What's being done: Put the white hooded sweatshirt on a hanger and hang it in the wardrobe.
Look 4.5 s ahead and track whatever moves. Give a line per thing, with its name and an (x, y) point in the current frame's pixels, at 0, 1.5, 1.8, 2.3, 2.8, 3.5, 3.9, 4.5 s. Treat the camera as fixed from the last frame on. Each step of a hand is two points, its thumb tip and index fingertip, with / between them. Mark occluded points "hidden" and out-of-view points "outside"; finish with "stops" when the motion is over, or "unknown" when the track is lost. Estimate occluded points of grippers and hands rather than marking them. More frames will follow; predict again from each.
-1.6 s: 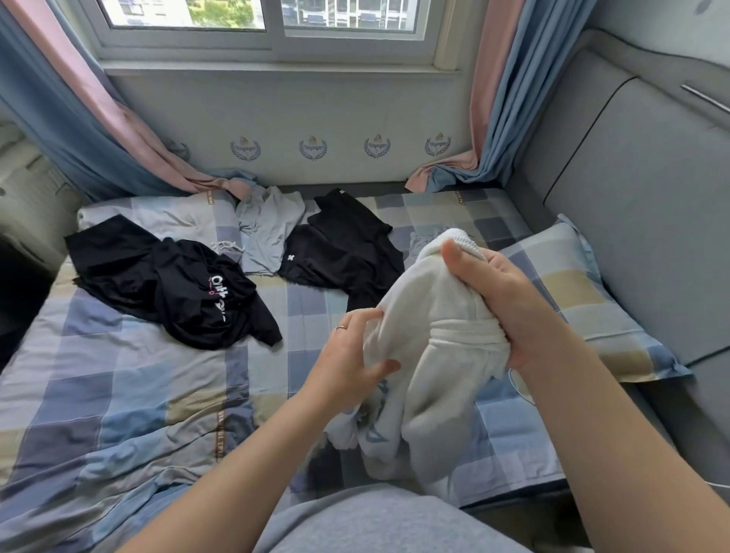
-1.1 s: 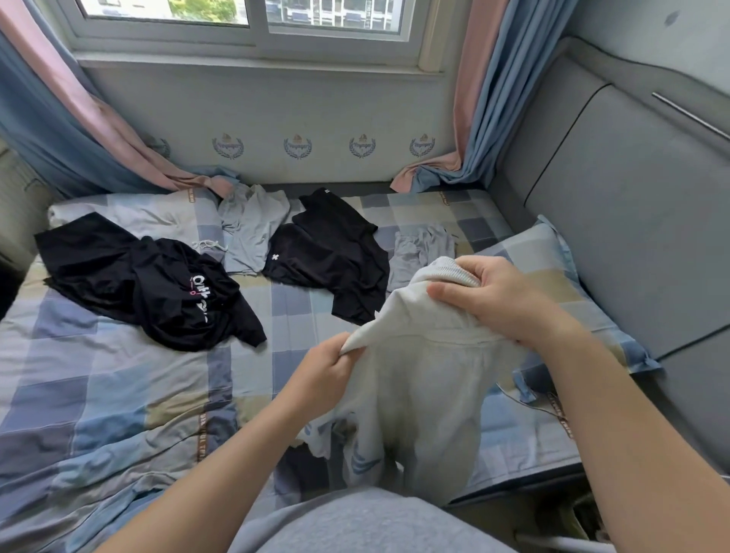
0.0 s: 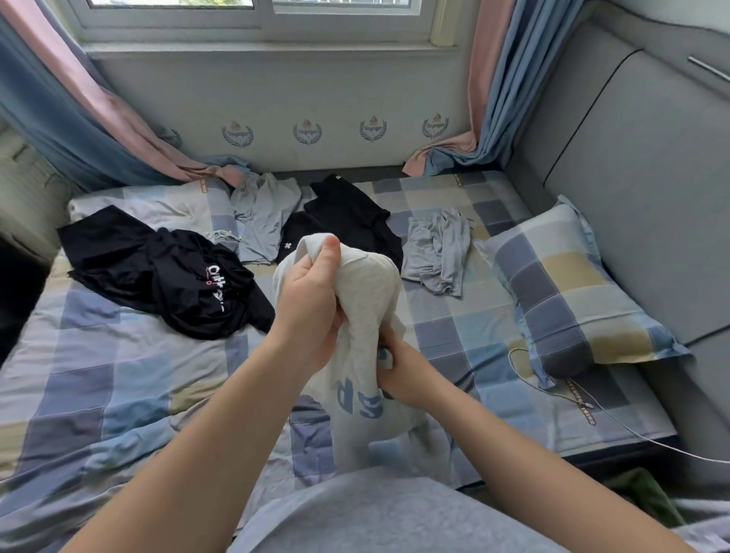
white hooded sweatshirt with blue letters: (363, 353) (371, 389) (348, 375) (392, 378) (404, 414) (382, 386) stops
left hand: (333, 237)/(362, 257) (384, 300)/(373, 318) (345, 293)/(337, 305) (365, 339)/(363, 357) (384, 373)/(386, 367) (353, 351)/(366, 316) (352, 328)/(359, 322) (348, 329)/(357, 331)
right hand: (361, 363)/(363, 331) (386, 386)/(395, 347) (413, 358)/(411, 355) (446, 321)/(414, 312) (438, 374)/(410, 377) (427, 370)/(413, 410) (429, 362)/(423, 353) (451, 321)/(460, 309)

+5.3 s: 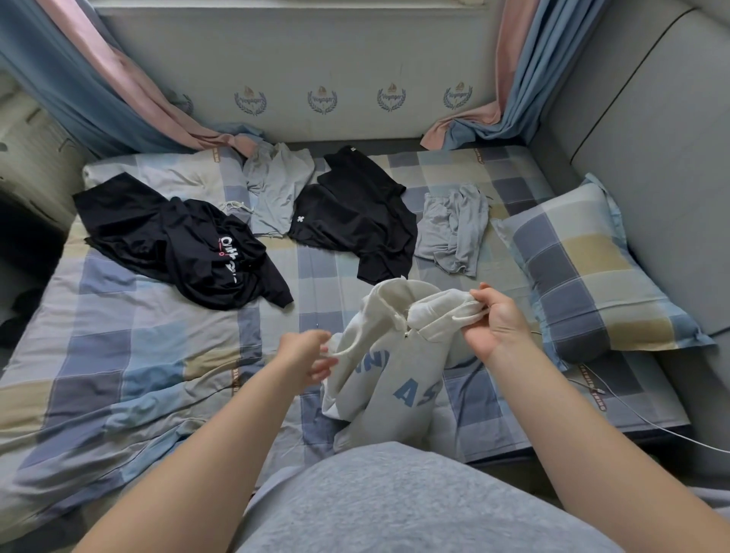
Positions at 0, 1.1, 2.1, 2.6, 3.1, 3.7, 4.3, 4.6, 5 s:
white hooded sweatshirt with blue letters: (399, 365) (381, 368) (286, 453) outside hidden hidden hidden hidden hidden
left hand: (329, 338)/(324, 344) (341, 319)/(352, 323) (269, 411)/(273, 405) outside unknown
right hand: (464, 294)/(477, 285) (467, 350)/(485, 345) (349, 534)/(343, 536) outside unknown

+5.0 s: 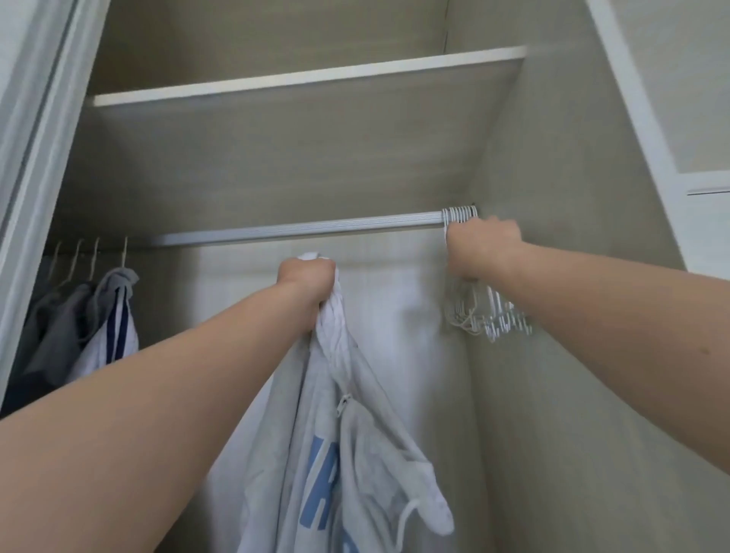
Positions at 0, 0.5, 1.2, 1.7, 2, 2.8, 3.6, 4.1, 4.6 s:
white hooded sweatshirt with blue letters: (331, 433) (311, 429) (162, 434) outside hidden hidden hidden hidden hidden
white wire hanger: hidden (434, 263) (315, 191) (230, 166) (92, 154) hidden hidden hidden hidden
left hand: (329, 265)/(321, 260) (308, 280)/(307, 282) (141, 194)/(134, 205) outside unknown
right hand: (467, 255)/(461, 240) (463, 244)/(462, 225) (362, 216)/(357, 213) (266, 183)/(251, 177) (110, 4)/(82, 30) unknown

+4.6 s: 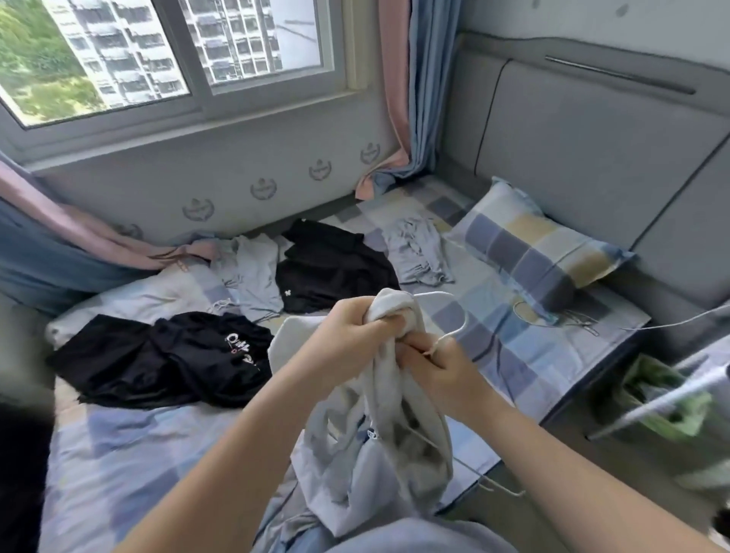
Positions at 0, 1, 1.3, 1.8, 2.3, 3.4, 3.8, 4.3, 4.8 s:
white hooded sweatshirt with blue letters: (365, 422) (377, 421) (368, 417) (361, 412) (375, 432) (414, 422) (409, 412) (412, 414) (416, 409)
white wire hanger: (424, 359) (414, 338) (395, 313) (363, 318) (395, 382) (434, 338) (425, 340) (420, 345) (424, 330)
left hand: (399, 319)/(392, 335) (412, 356)/(387, 367) (388, 316)/(380, 342) (368, 324)/(329, 354) (384, 383)/(343, 400) (346, 313)/(353, 317) (363, 293)/(379, 289) (357, 292)/(377, 288) (350, 293)/(367, 294)
right hand: (396, 344)/(406, 370) (445, 355)/(438, 368) (410, 425)/(413, 388) (472, 405)/(465, 403) (459, 345)/(460, 354) (422, 334)/(450, 362) (416, 344)/(435, 362) (412, 349)/(426, 358) (411, 327)/(430, 352)

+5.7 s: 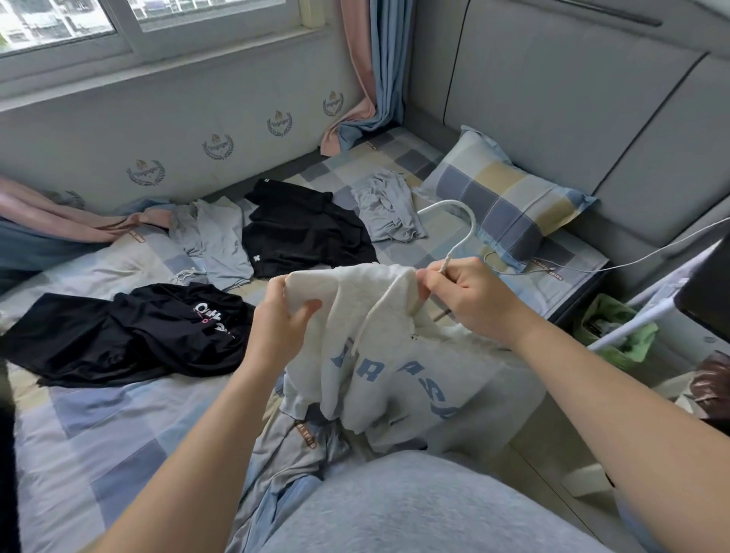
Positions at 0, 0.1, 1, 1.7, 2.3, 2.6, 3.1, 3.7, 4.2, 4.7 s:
white hooded sweatshirt with blue letters: (394, 365) (394, 366) (392, 367) (397, 372) (372, 358) (372, 359) (372, 368) (387, 354) (383, 335) (473, 372)
white wire hanger: (436, 279) (448, 277) (446, 282) (428, 297) (357, 266) (362, 273) (369, 282) (393, 262) (445, 240) (541, 297)
left hand: (317, 298)/(299, 282) (320, 303)/(306, 281) (324, 308)/(325, 276) (361, 305)/(364, 299) (329, 285)/(327, 290) (330, 289)/(318, 306) (342, 292)/(317, 309) (355, 268)/(356, 274) (331, 228)/(335, 208) (456, 278)/(449, 283)
right hand: (422, 270)/(425, 300) (432, 268)/(433, 297) (426, 278)/(425, 300) (415, 302)/(425, 325) (465, 317)/(487, 282) (452, 289)/(466, 285) (455, 276)/(441, 278) (378, 262)/(408, 282) (423, 238)/(453, 268) (571, 316)/(573, 293)

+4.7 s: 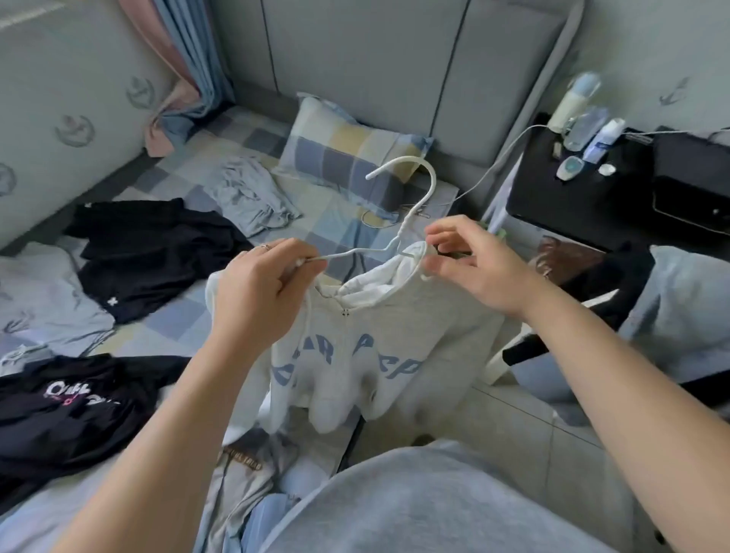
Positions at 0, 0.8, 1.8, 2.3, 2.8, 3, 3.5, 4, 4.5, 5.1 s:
white hooded sweatshirt with blue letters: (359, 342) outside outside outside hidden hidden hidden hidden hidden hidden
white wire hanger: (394, 251) outside outside hidden hidden hidden hidden hidden hidden hidden
left hand: (314, 259)/(310, 266) outside outside outside unknown
right hand: (420, 260)/(420, 237) outside outside unknown

